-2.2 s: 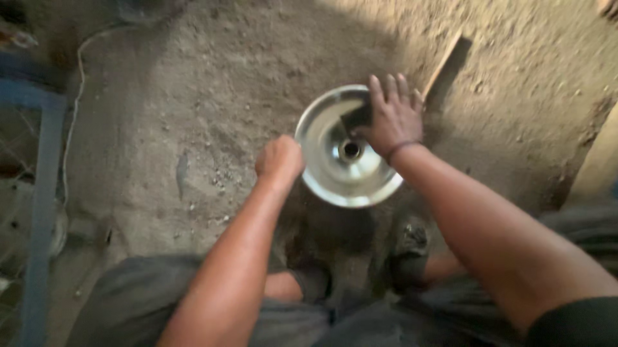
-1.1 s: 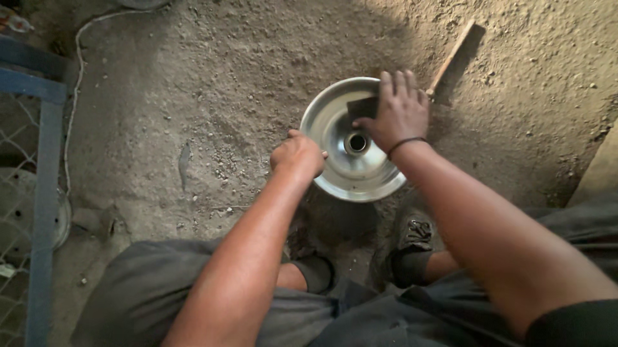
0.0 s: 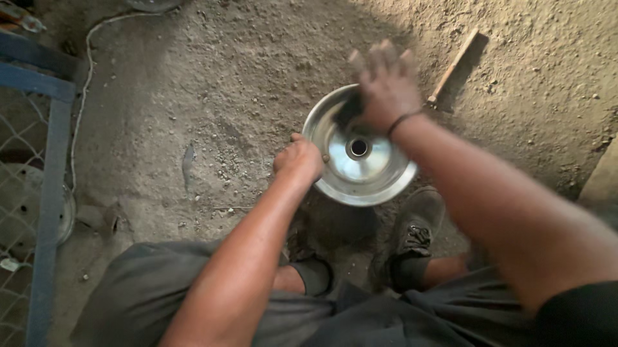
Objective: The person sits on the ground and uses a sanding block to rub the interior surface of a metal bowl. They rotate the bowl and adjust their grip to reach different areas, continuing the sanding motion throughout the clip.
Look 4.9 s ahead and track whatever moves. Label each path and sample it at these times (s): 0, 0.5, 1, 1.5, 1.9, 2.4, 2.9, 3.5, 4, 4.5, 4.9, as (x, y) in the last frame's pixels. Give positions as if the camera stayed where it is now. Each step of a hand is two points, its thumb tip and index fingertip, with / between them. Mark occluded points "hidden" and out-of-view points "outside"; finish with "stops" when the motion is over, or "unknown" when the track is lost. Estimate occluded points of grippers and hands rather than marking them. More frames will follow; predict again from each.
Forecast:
dark square sanding pad: (351, 110) (348, 118) (338, 122) (359, 101) (359, 116) (367, 116) (367, 118) (371, 113) (362, 115) (366, 116) (359, 117)
right hand: (351, 124)/(351, 51) (349, 139)/(347, 57) (350, 134)/(344, 55) (360, 125)/(366, 48) (358, 133)/(383, 68) (359, 132)/(385, 74) (360, 132)/(397, 69) (359, 132)/(398, 68) (359, 133)/(384, 73) (360, 133)/(384, 75) (359, 132)/(384, 69)

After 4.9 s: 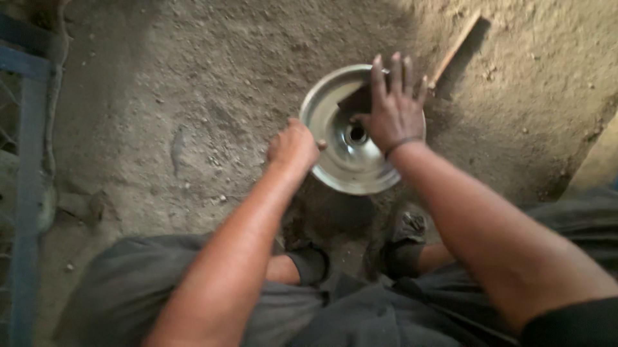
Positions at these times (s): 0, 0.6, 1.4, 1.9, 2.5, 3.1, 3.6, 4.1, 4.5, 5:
round shiny metal bowl: (356, 130) (356, 131) (349, 123) (347, 119) (348, 118) (331, 114) (323, 116) (324, 115) (324, 115) (328, 117)
left hand: (325, 144)/(291, 127) (324, 142)/(290, 126) (314, 130)/(286, 119) (313, 133)/(283, 117) (316, 129)/(292, 115) (297, 128)/(267, 119) (296, 125)/(266, 115) (295, 125)/(266, 117) (296, 122)/(269, 109) (297, 118)/(268, 107)
right hand: (356, 119)/(384, 52) (355, 120)/(393, 55) (411, 266)/(392, 221) (447, 326)/(432, 274) outside outside outside outside outside outside

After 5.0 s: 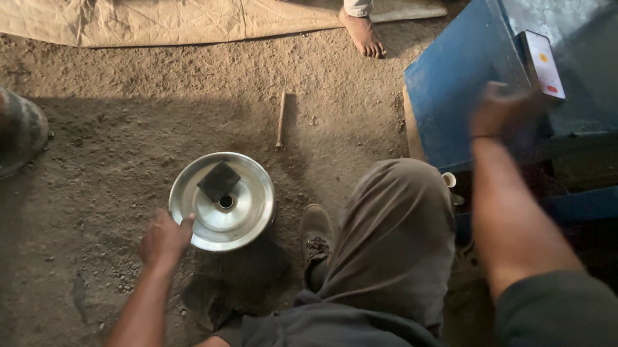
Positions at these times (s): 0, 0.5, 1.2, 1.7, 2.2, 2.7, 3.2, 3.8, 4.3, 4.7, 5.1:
round shiny metal bowl: (222, 201) (225, 200) (239, 199) (242, 204) (243, 204) stops
dark square sanding pad: (219, 181) (221, 180) (223, 182) (226, 167) (237, 163) (241, 153) (234, 156) (232, 156) (250, 159) (254, 164) (234, 157)
left hand: (192, 214)/(166, 218) (223, 231)/(182, 198) (249, 239)/(190, 205) (258, 240)/(198, 206) (258, 239)/(197, 206) (257, 236)/(195, 202) (257, 234)/(196, 199) (258, 233)/(199, 199) (261, 234)/(203, 200) (263, 236)/(205, 202) (259, 231)/(200, 199)
right hand: (496, 85)/(537, 65) (245, 192)/(240, 169) (222, 188)/(223, 146) (222, 173)/(233, 157) (234, 166)/(245, 156) (250, 157)/(258, 152) (240, 165)/(246, 154) (238, 161)/(244, 150) (254, 159)/(260, 152) (260, 162)/(267, 158) (240, 158)/(236, 151)

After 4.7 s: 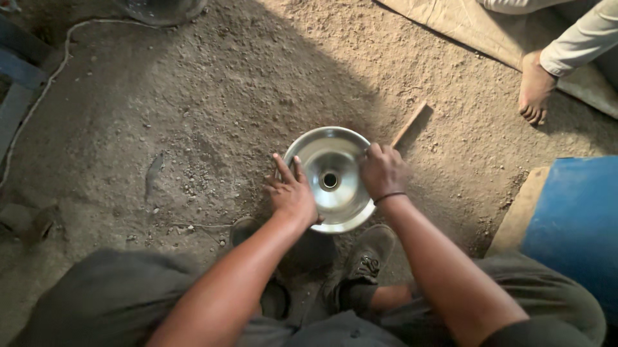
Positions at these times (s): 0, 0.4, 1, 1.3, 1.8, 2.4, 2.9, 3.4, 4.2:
dark square sanding pad: (367, 157) (355, 140) (364, 153) (320, 133) (320, 136) (316, 139) (318, 136) (316, 137) (370, 155)
right hand: (363, 153)/(371, 153) (349, 138)/(348, 128) (361, 151)/(369, 149) (322, 130)/(323, 130) (320, 136)/(324, 135) (317, 136)/(317, 134) (321, 134)/(322, 134) (319, 132)/(320, 134) (361, 147)/(371, 148)

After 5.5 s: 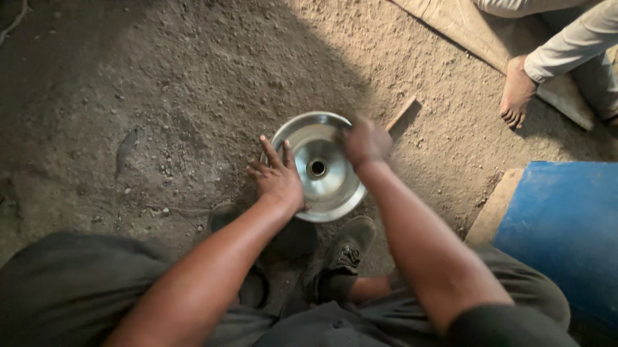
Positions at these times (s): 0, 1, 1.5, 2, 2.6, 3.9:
right hand: (342, 128)/(350, 125) (347, 142)/(359, 140) (343, 136)/(356, 138) (338, 135)/(350, 135) (341, 141)/(355, 143) (334, 125)/(344, 123)

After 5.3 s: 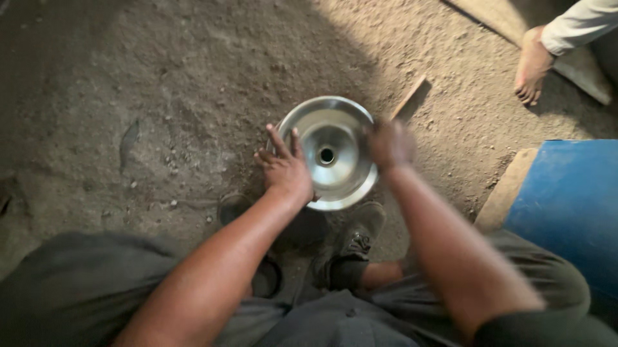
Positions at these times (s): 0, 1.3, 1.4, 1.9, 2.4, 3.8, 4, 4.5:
round shiny metal bowl: (326, 153) (327, 151) (327, 151) (327, 152) (327, 153) (312, 148) (314, 148) (321, 153)
dark square sanding pad: (371, 134) (380, 135) (358, 101) (375, 119) (380, 146) (353, 126) (356, 127) (352, 118)
left hand: (313, 187)/(289, 123) (320, 195)/(292, 126) (318, 191)/(292, 124) (318, 195)/(292, 129) (317, 197)/(290, 126) (267, 164)/(259, 162) (291, 158)/(269, 111) (311, 181)/(300, 110)
right hand: (361, 127)/(372, 126) (365, 127)/(382, 135) (348, 107)/(361, 102) (358, 118)/(377, 124) (372, 131)/(378, 134) (349, 130)/(356, 131) (353, 128)/(363, 127) (349, 122)/(359, 121)

